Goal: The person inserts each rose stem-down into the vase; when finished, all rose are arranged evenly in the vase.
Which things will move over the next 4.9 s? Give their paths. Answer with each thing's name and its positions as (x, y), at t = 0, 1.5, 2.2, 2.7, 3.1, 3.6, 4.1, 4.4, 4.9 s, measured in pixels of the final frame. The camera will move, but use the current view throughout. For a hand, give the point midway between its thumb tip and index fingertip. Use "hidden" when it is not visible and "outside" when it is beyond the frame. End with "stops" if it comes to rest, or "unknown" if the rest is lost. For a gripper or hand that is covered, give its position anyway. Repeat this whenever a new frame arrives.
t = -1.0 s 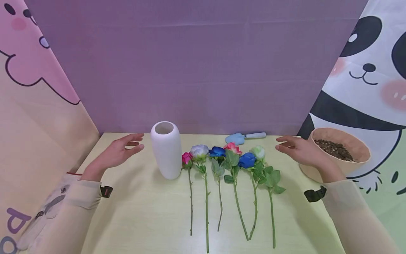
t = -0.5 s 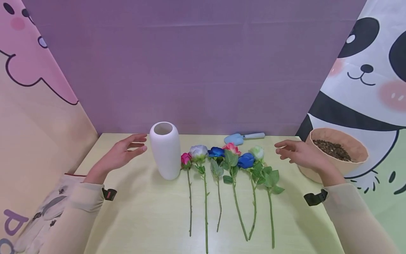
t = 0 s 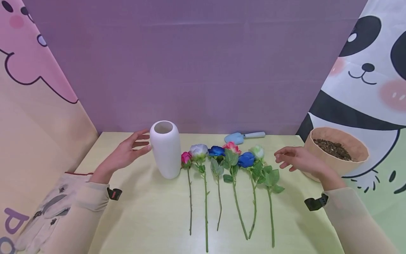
pale green-white rose: (268, 186) (268, 186) (268, 186) (269, 183) (268, 181) (266, 179) (266, 176) (265, 172) (263, 163)
right hand: (280, 155) (279, 184) (278, 193) (276, 189) (276, 186) (272, 183) (271, 178) (271, 174) (268, 167)

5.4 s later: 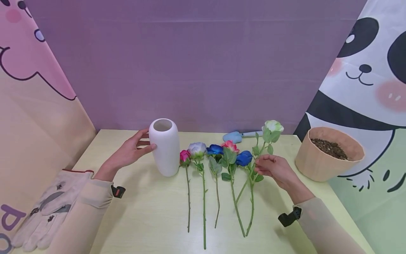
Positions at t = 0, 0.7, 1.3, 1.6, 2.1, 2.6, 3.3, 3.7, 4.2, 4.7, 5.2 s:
pale green-white rose: (260, 152) (257, 142) (252, 136) (251, 131) (248, 123) (240, 115) (237, 108) (232, 104) (224, 103) (210, 105) (202, 106)
right hand: (262, 159) (257, 149) (253, 140) (252, 134) (249, 125) (241, 117) (238, 109) (233, 106) (223, 107) (210, 110) (200, 112)

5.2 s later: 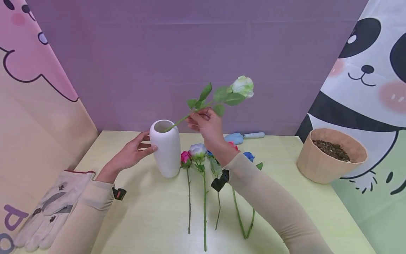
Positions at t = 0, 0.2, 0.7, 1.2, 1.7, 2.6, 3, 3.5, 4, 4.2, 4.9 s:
pale green-white rose: (203, 107) (200, 107) (193, 105) (187, 105) (184, 107) (176, 113) (177, 115) (176, 114) (174, 118) stops
right hand: (201, 113) (199, 113) (194, 112) (190, 114) (187, 116) (181, 124) (182, 122) (183, 123) (187, 127) (191, 128) (210, 134)

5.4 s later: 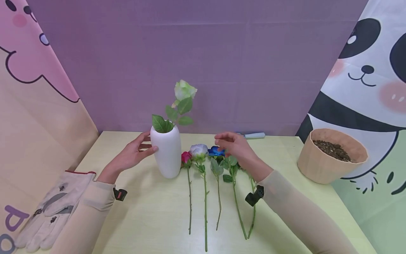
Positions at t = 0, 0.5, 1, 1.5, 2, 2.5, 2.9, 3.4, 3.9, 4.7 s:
right hand: (222, 140) (235, 147) (243, 157) (251, 166) (256, 176) (259, 184) (258, 193) (258, 193) (259, 194) (260, 190)

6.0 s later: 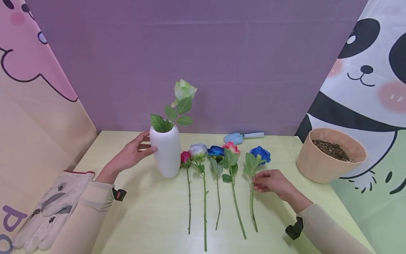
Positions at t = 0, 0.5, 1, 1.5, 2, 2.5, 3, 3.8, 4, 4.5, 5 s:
blue rose: (252, 183) (250, 175) (245, 162) (243, 150) (243, 143) (238, 133) (232, 125) (226, 113) (224, 111) (221, 108) (216, 106)
right hand: (258, 178) (257, 168) (252, 157) (251, 148) (249, 142) (246, 132) (239, 125) (230, 116) (228, 114) (226, 110) (219, 109)

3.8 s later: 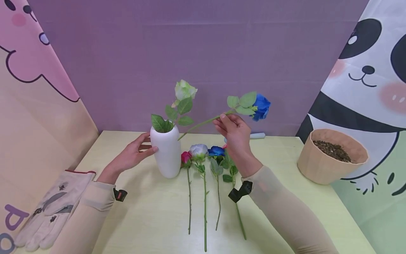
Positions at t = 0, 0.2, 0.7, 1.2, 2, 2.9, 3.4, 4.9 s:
blue rose: (226, 114) (224, 112) (221, 109) (216, 107) (195, 114) (184, 115) (176, 116) (171, 119)
right hand: (230, 117) (228, 114) (226, 111) (219, 109) (199, 116) (190, 116) (184, 119) (181, 122)

